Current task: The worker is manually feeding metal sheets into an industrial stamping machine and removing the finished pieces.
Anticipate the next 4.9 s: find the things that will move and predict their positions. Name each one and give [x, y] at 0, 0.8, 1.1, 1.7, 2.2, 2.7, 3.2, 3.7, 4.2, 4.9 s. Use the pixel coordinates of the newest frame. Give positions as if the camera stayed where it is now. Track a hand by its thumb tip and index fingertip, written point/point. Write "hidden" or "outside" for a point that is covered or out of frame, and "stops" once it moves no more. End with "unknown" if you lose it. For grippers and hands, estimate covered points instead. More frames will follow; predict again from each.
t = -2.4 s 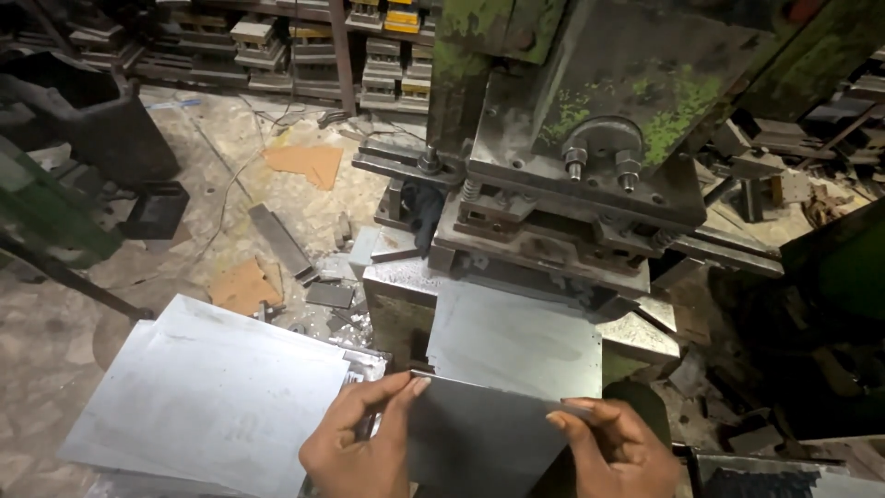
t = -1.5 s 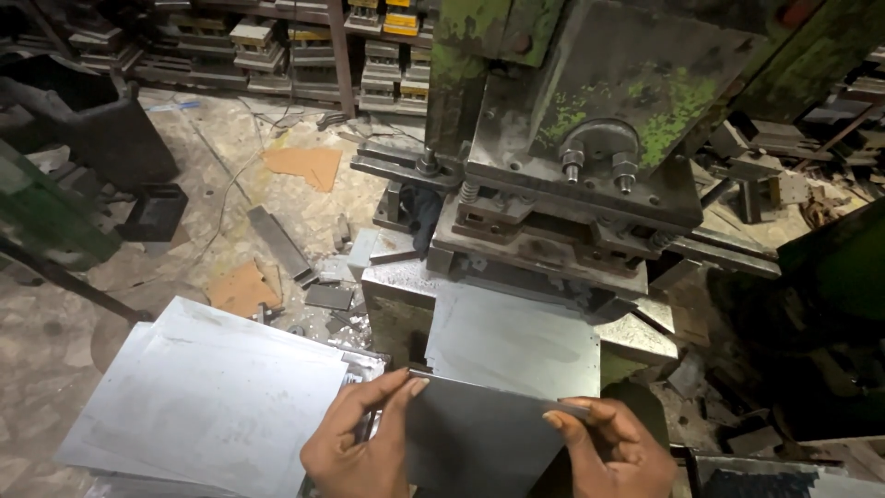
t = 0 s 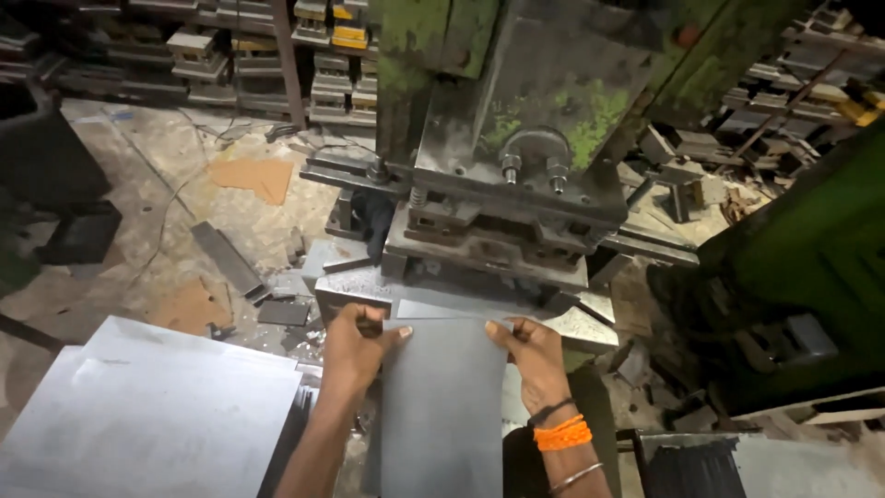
grey metal sheet: [442, 408] [97, 433] [77, 458] [232, 331] [466, 256] [504, 215] [511, 215] [508, 202] [489, 205] [456, 221]
left hand: [406, 334]/[383, 321] outside outside [172, 424]/[160, 412] [413, 307]/[408, 299] [419, 371]/[423, 363] [417, 371]/[422, 366] [423, 369]/[429, 365] [432, 373]/[439, 368] [407, 347]/[413, 340]
right hand: [487, 328]/[495, 330] [220, 352]/[208, 317] [208, 417]/[190, 387] [374, 431]/[370, 384] [497, 323]/[494, 328] [485, 237]/[479, 241] [497, 237]/[489, 244] [493, 240]/[485, 243] [489, 247]/[480, 254] [482, 251]/[478, 246]

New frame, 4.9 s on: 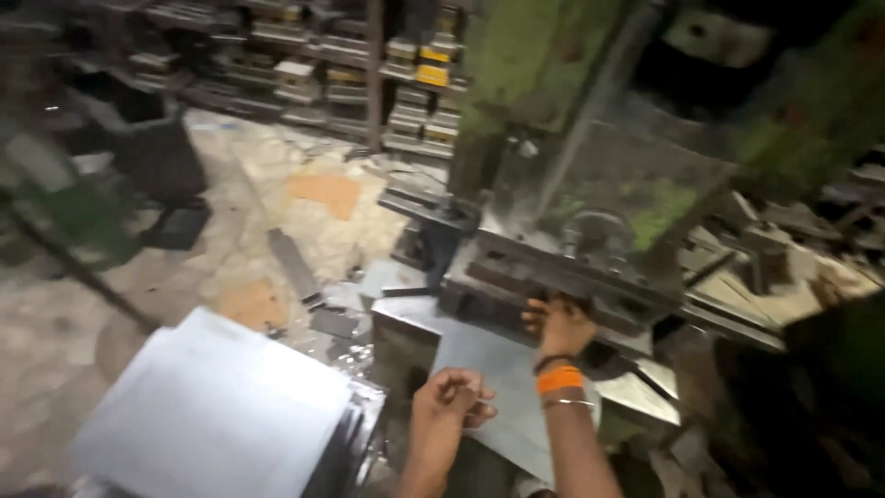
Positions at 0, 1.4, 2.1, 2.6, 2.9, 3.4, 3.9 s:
grey metal sheet: [560, 285] [581, 383] stops
grey metal sheet: [221, 408] [221, 408] [282, 428] [424, 417] [469, 404] [555, 381] [577, 338]
left hand: [471, 390]/[477, 384] [211, 344]/[146, 317] [207, 397]/[175, 377] [240, 398]/[216, 392] [386, 412]/[393, 382] [458, 380]/[466, 342] [483, 326]/[487, 319]
right hand: [556, 304]/[552, 298] [442, 446]/[435, 467] [365, 465]/[373, 458] [520, 438]/[520, 425] [560, 428]/[549, 413] [623, 414]/[638, 380] [579, 395]/[578, 394]

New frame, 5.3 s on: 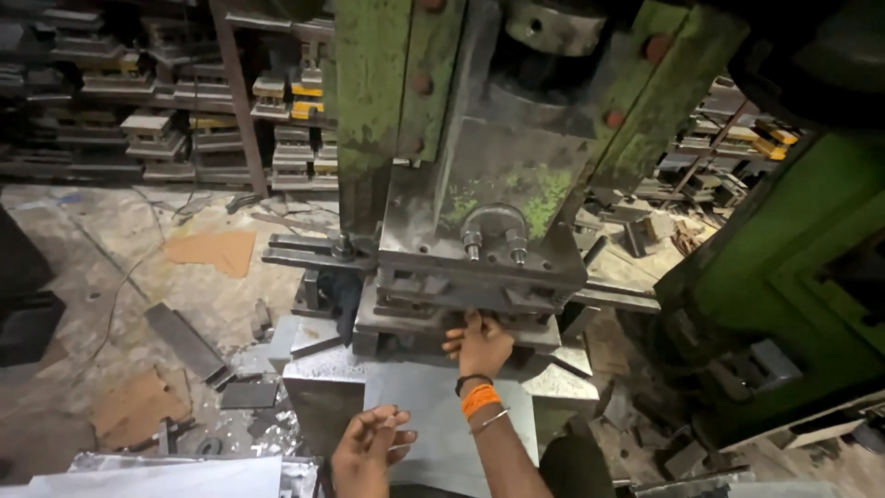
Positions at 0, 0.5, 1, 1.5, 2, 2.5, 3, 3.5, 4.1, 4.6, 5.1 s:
grey metal sheet: [473, 296] [460, 300] [446, 316] [423, 449] stops
grey metal sheet: [159, 480] [159, 480] [159, 480] outside [249, 475] [448, 357] [459, 341] [463, 303] [470, 309] [457, 312] [462, 309]
left hand: [389, 423]/[391, 413] [385, 427]/[387, 416] [245, 444]/[221, 411] outside [92, 480]/[99, 459] [346, 365]/[370, 363] [347, 425]/[358, 420] [376, 427]/[383, 420] [342, 396]/[345, 387] [339, 415]/[348, 410] [321, 421]/[327, 415]
right hand: [474, 312]/[463, 323] [466, 314]/[459, 324] [466, 320]/[460, 320] [446, 482]/outside outside [467, 390]/[472, 396] [455, 357]/[449, 358] [454, 307]/[449, 318] [455, 321]/[448, 323] [451, 327]/[446, 326] [456, 320]/[447, 331]

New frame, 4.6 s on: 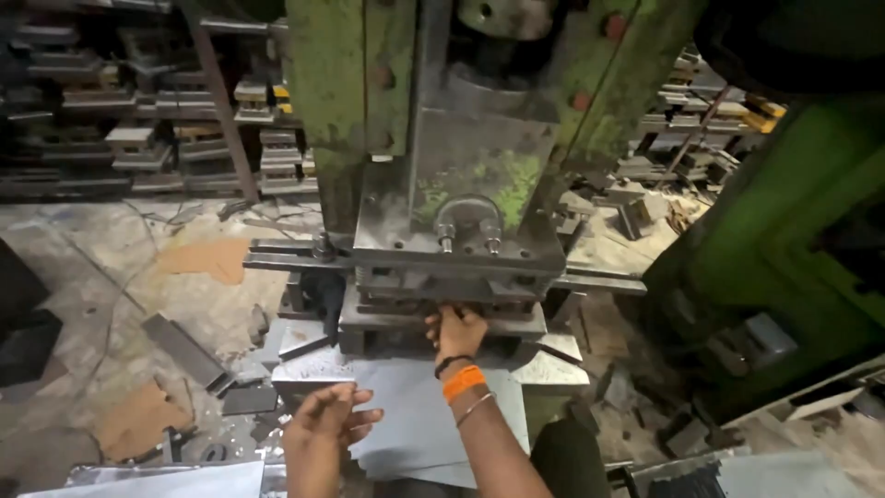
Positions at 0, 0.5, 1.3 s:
left hand: [340, 395]/[350, 390] [326, 406]/[332, 400] [278, 419]/[287, 414]

